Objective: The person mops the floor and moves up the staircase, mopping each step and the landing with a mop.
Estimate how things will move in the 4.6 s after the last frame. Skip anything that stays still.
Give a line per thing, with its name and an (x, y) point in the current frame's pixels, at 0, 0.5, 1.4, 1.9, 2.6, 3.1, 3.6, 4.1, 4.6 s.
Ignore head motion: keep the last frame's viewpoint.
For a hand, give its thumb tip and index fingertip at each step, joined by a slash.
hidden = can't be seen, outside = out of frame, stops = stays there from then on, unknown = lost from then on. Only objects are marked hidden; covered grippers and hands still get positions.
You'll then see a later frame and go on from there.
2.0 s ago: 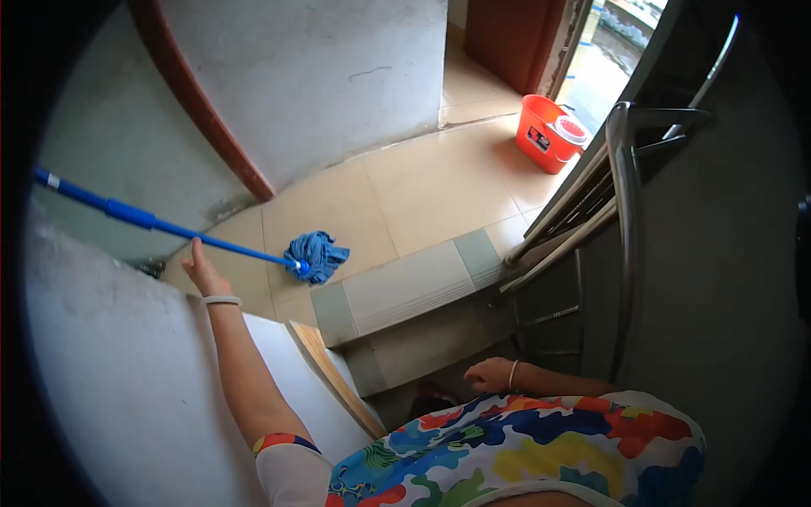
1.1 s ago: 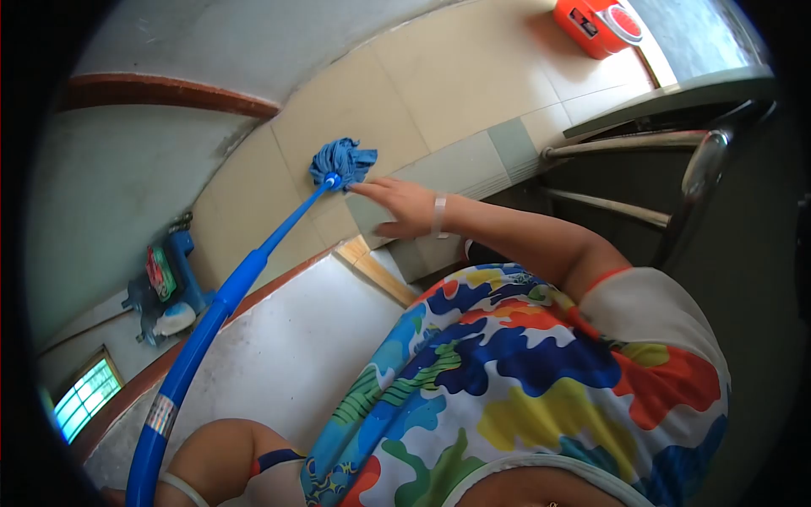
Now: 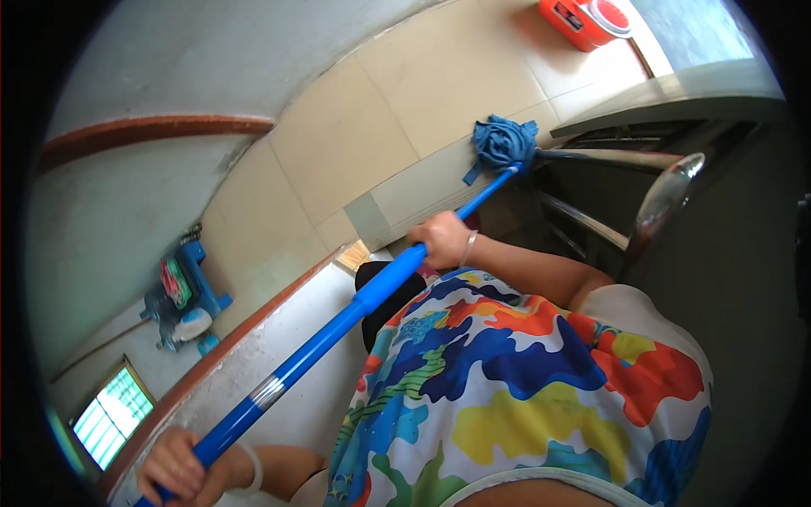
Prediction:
blue mop with long handle: (418, 251) (485, 137) hidden (646, 227) (625, 171) hidden hidden (640, 431) (520, 411)

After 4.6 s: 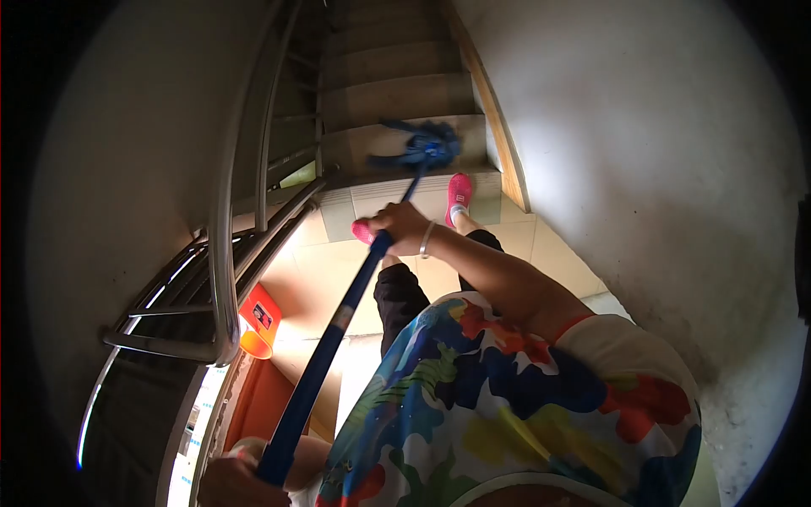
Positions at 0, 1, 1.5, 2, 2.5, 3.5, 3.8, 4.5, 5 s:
blue mop with long handle: (381, 242) (374, 195) (338, 197) (387, 192) (435, 189) (410, 204) (404, 208) (322, 233) (464, 174)
left hand: outside (235, 492)/(241, 489) outside/(210, 486) unknown
right hand: (375, 242)/(377, 237) (371, 213)/(369, 207) (343, 205)/(345, 199) unknown

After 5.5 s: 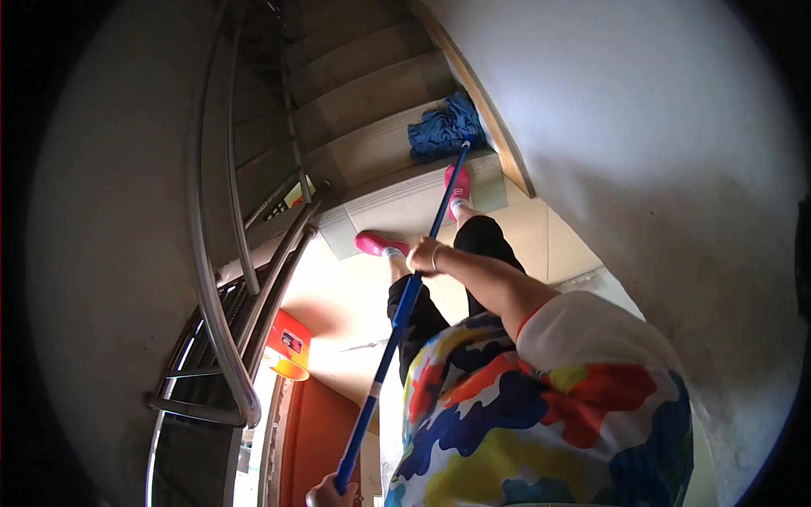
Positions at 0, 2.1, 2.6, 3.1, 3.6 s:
blue mop with long handle: (414, 281) (413, 287) (401, 232) (384, 211) (357, 179)
left hand: (337, 482)/(336, 479) (352, 457)/(349, 458) (414, 427)/(405, 422) unknown
right hand: (422, 270)/(421, 268) (420, 281)/(421, 279) (404, 221)/(402, 217) unknown

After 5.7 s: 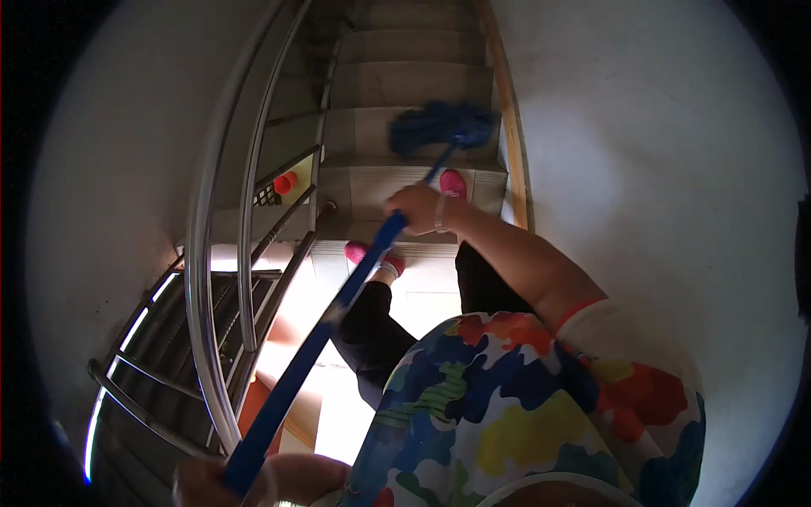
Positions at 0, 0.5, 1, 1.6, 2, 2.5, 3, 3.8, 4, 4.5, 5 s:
blue mop with long handle: (394, 224) (370, 218) (342, 211) (392, 198) (419, 197) (408, 241) (330, 246) (315, 233) (321, 227) (431, 207) (297, 215)

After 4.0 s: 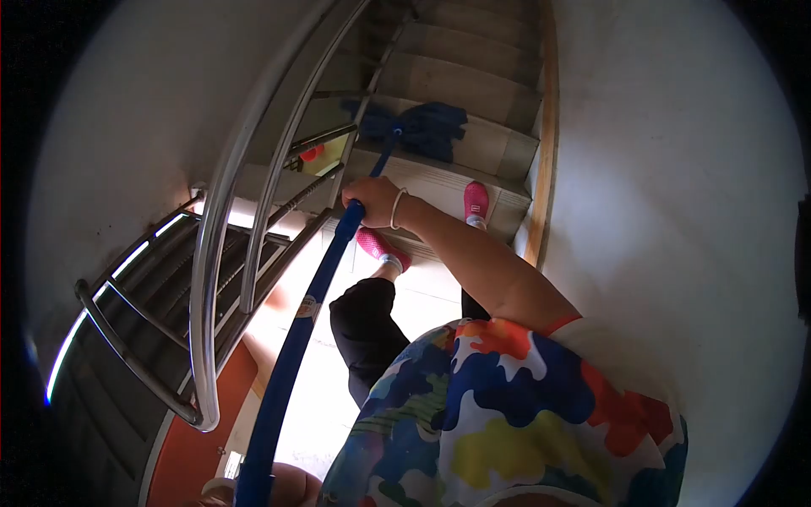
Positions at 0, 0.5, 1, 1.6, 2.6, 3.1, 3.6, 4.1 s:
blue mop with long handle: (355, 212) (464, 220) (343, 198) (360, 174) (358, 104) (431, 94) (394, 74) (480, 93)
left hand: (222, 436)/(214, 438) (207, 417)/(203, 433) outside (146, 435)/(164, 424) (108, 299)/(133, 299) (176, 268)/(205, 277) (327, 352)/(288, 310) (246, 207)/(268, 236)
right hand: (357, 218)/(350, 208) (458, 222)/(458, 216) (356, 198)/(352, 192) (420, 189)/(416, 179) (374, 144)/(370, 134) (423, 137)/(421, 125) (384, 120)/(378, 115) (476, 137)/(478, 128)

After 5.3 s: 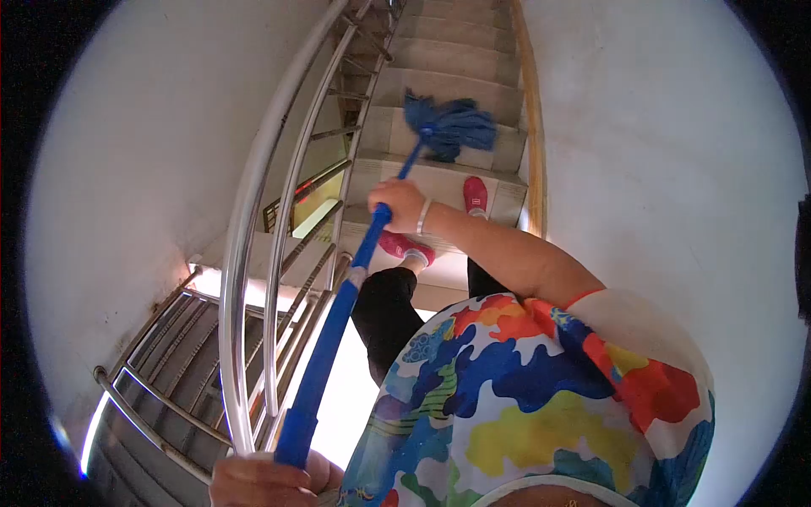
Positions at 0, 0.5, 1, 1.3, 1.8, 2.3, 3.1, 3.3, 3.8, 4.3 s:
blue mop with long handle: (381, 214) (422, 225) (404, 225) (441, 227) (479, 230) (431, 286) (429, 291) (452, 269) (441, 220) (295, 125)
left hand: outside outside (167, 494)/(194, 492) unknown
right hand: (383, 220)/(379, 211) (406, 232)/(398, 221) (394, 227)/(396, 215) unknown

